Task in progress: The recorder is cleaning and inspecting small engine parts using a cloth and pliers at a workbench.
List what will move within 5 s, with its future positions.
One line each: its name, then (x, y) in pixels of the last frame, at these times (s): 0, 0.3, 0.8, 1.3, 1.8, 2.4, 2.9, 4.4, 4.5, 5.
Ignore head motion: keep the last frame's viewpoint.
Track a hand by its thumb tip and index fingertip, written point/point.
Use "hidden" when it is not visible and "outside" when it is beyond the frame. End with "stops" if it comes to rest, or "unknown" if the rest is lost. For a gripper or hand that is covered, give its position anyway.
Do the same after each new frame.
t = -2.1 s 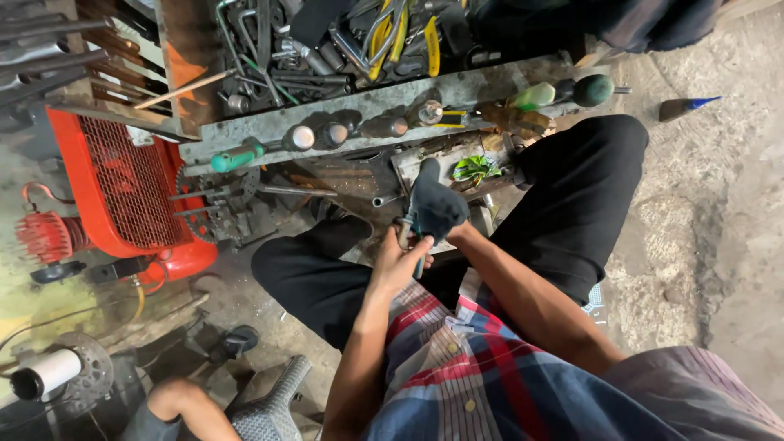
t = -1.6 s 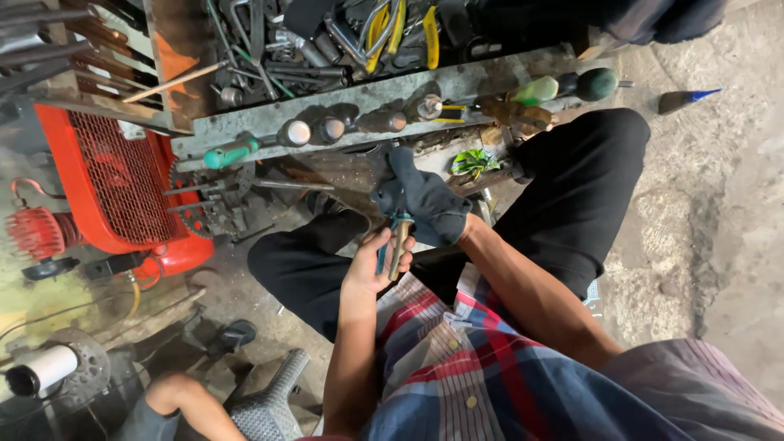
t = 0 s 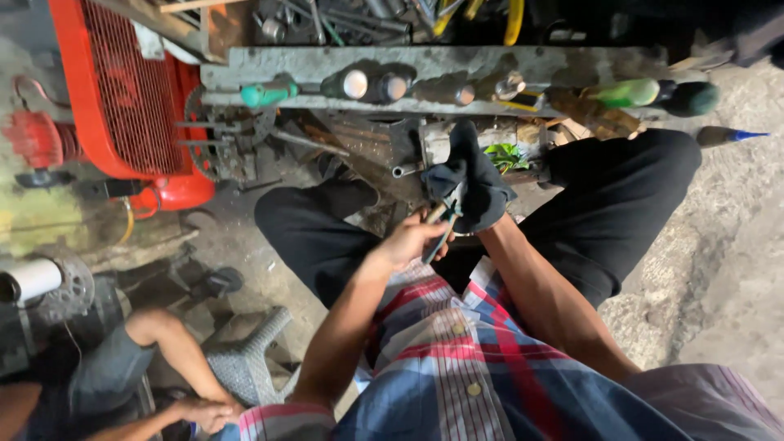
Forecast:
teal-handled pliers: (443, 216) (435, 210) (443, 218) (430, 225) (429, 219) (416, 213) (409, 223) (404, 199) stops
dark blue-gray cloth: (470, 181) (472, 179) (467, 179) (461, 178) (449, 164) (446, 165) (433, 173) (436, 177) (436, 175) (429, 182)
left hand: (444, 222)/(449, 220) (444, 226)/(425, 200) (446, 245)/(433, 213) (446, 242)/(442, 244) (409, 249)/(434, 248) (417, 226)/(430, 214) (406, 227)/(430, 225) (386, 200)/(386, 205) stops
right hand: (473, 138)/(443, 149) (437, 174)/(439, 157) (433, 190)/(428, 171) (444, 156)/(433, 169) (423, 188)/(420, 155) (417, 171)/(425, 157) (413, 183)/(416, 170) (404, 191)/(409, 175) (404, 180)/(405, 186) (401, 210)/(404, 192)

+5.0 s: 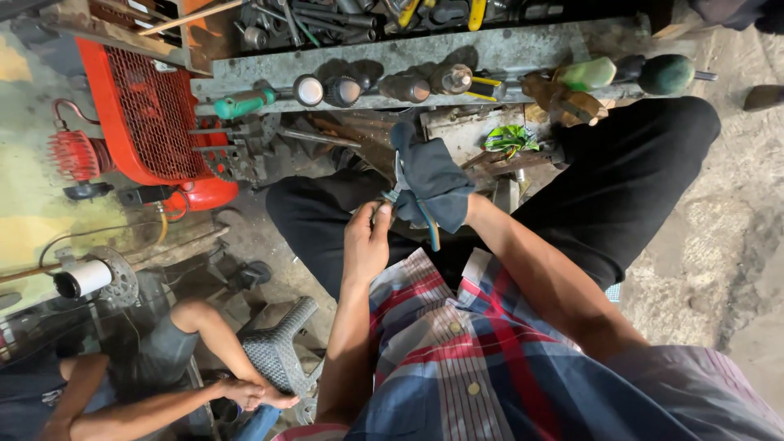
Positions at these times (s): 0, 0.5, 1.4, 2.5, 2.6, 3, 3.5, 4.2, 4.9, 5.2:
teal-handled pliers: (403, 200) (379, 193) (385, 192) (389, 191) (386, 189) (384, 195) (396, 193) (402, 211) (399, 202) (397, 199)
dark blue-gray cloth: (432, 180) (435, 164) (425, 182) (431, 180) (432, 178) (419, 178) (434, 165) (425, 176) (426, 165) (430, 177)
left hand: (387, 204)/(387, 205) (368, 205)/(366, 203) (388, 203)/(387, 197) (367, 205)/(380, 203) (368, 206)/(380, 205) (369, 207)/(380, 204) (390, 203)/(401, 201) (392, 212)/(404, 207) (380, 207)/(420, 212) (366, 216)/(424, 220)
right hand: (405, 208)/(408, 191) (404, 203)/(403, 179) (409, 195)/(405, 184) (400, 188)/(406, 155) (399, 187)/(406, 154) (402, 182)/(404, 175) (405, 158)/(407, 158) (382, 163)/(375, 157) (402, 172)/(398, 160) (387, 184)/(382, 166)

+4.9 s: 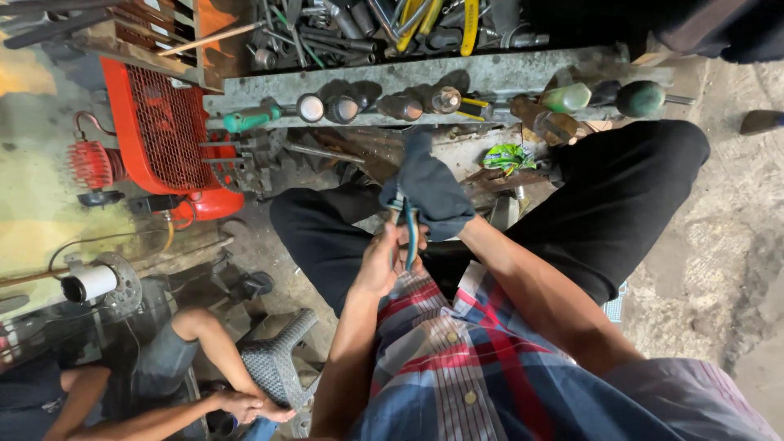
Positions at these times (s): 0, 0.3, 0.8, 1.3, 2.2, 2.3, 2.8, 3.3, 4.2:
dark blue-gray cloth: (430, 187) (433, 199) (435, 193) (441, 185) (433, 187) (432, 187) (447, 184) (438, 186) (447, 188)
left hand: (385, 226)/(423, 232) (372, 234)/(426, 240) (427, 245)/(396, 226) (413, 232)/(393, 224) (401, 234)/(387, 225) (407, 236)/(391, 224) (406, 231)/(386, 223) (410, 235)/(386, 220) (388, 245)/(374, 241)
right hand: (407, 193)/(403, 182) (393, 205)/(389, 188) (398, 212)/(393, 185) (412, 193)/(412, 173) (429, 196)/(427, 182) (422, 205)/(418, 189) (426, 190)/(423, 178) (420, 186)/(420, 177) (418, 196)/(415, 189)

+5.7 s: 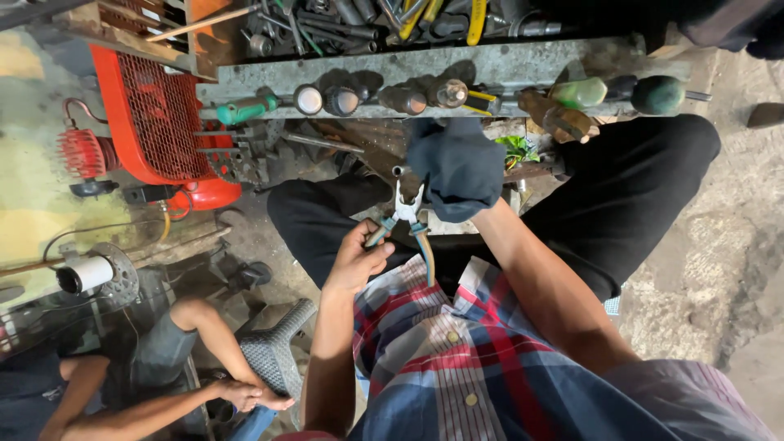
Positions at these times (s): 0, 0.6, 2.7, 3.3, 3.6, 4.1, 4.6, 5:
teal-handled pliers: (404, 225) (416, 208) (393, 187) (385, 184) (388, 183) (399, 180) (397, 189) (399, 181)
dark blue-gray cloth: (457, 168) (445, 177) (436, 182) (431, 186) (431, 186) (434, 174) (433, 175) (438, 179)
left hand: (392, 248)/(383, 239) (413, 227)/(412, 213) (403, 211)/(379, 195) (395, 219)/(368, 194) (396, 220)/(370, 195) (408, 221)/(385, 191) (406, 222)/(379, 195) (413, 218)/(383, 199)
right hand: (418, 133)/(430, 120) (410, 174)/(424, 156) (417, 183)/(414, 160) (419, 187)/(413, 169) (417, 191)/(410, 173) (416, 183)/(421, 178) (418, 189)/(413, 173) (417, 190)/(409, 172)

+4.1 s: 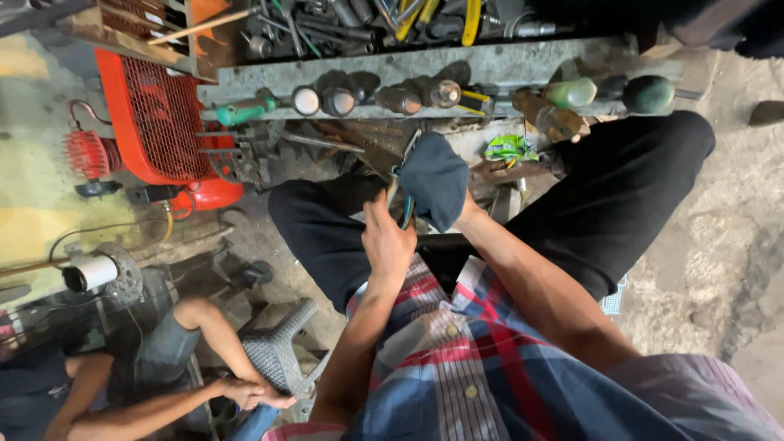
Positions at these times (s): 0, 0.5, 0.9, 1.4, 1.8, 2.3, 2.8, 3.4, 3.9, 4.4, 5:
teal-handled pliers: (399, 184) (397, 192) (399, 184) (396, 193) (399, 192) (412, 201) (421, 206) (418, 206) (409, 209) (429, 200) (421, 195)
dark blue-gray cloth: (434, 178) (433, 179) (438, 183) (433, 195) (439, 192) (450, 177) (441, 191) (442, 174) (436, 188) (459, 170) (468, 174)
left hand: (408, 224)/(386, 195) (407, 225)/(380, 198) (413, 220)/(384, 202) (406, 225)/(406, 225) (411, 222)/(394, 211) (414, 231)/(389, 202) (430, 230)/(422, 220) (426, 230)/(398, 207) (422, 231)/(405, 218) (429, 234)/(405, 207) (417, 232)/(419, 220)
right hand: (416, 186)/(421, 182) (418, 192)/(413, 177) (417, 193)/(410, 175) (419, 201)/(420, 194) (417, 191)/(414, 178) (422, 168)/(419, 155) (410, 194)/(411, 179) (424, 174)/(421, 166) (407, 192)/(401, 179) (439, 163)/(439, 149) (450, 179)/(454, 162)

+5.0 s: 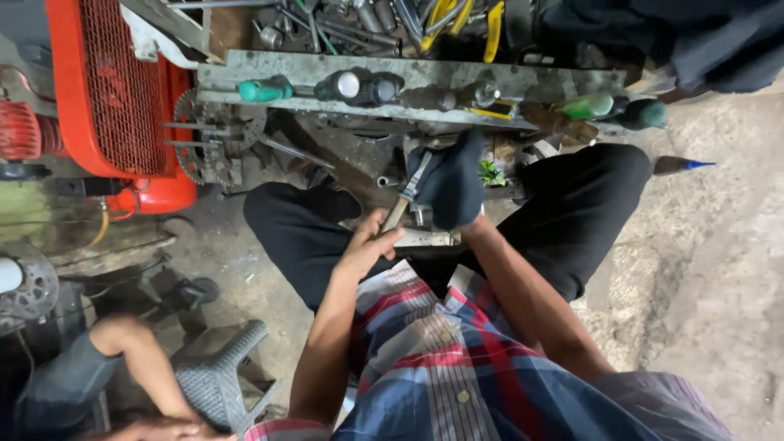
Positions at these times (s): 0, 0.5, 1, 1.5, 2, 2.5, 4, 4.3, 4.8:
teal-handled pliers: (405, 196) (414, 203) (409, 204) (411, 222) (409, 214) (414, 228) (401, 198) (406, 202) (411, 199)
dark blue-gray cloth: (451, 180) (446, 181) (439, 183) (442, 180) (424, 185) (418, 194) (435, 182) (418, 184) (446, 158)
left hand: (401, 232)/(401, 221) (389, 217)/(422, 227) (380, 213)/(424, 234) (399, 225)/(423, 245) (415, 235)/(402, 223) (423, 240)/(399, 229) (406, 227)/(381, 214) (412, 231)/(383, 204) (413, 232)/(385, 207)
right hand: (433, 184)/(439, 167) (419, 179)/(423, 163) (438, 135)/(403, 152) (432, 172)/(427, 169) (402, 168)/(405, 156) (435, 164)/(421, 176) (458, 154)/(430, 158) (433, 162)/(419, 168) (479, 141)/(444, 136)

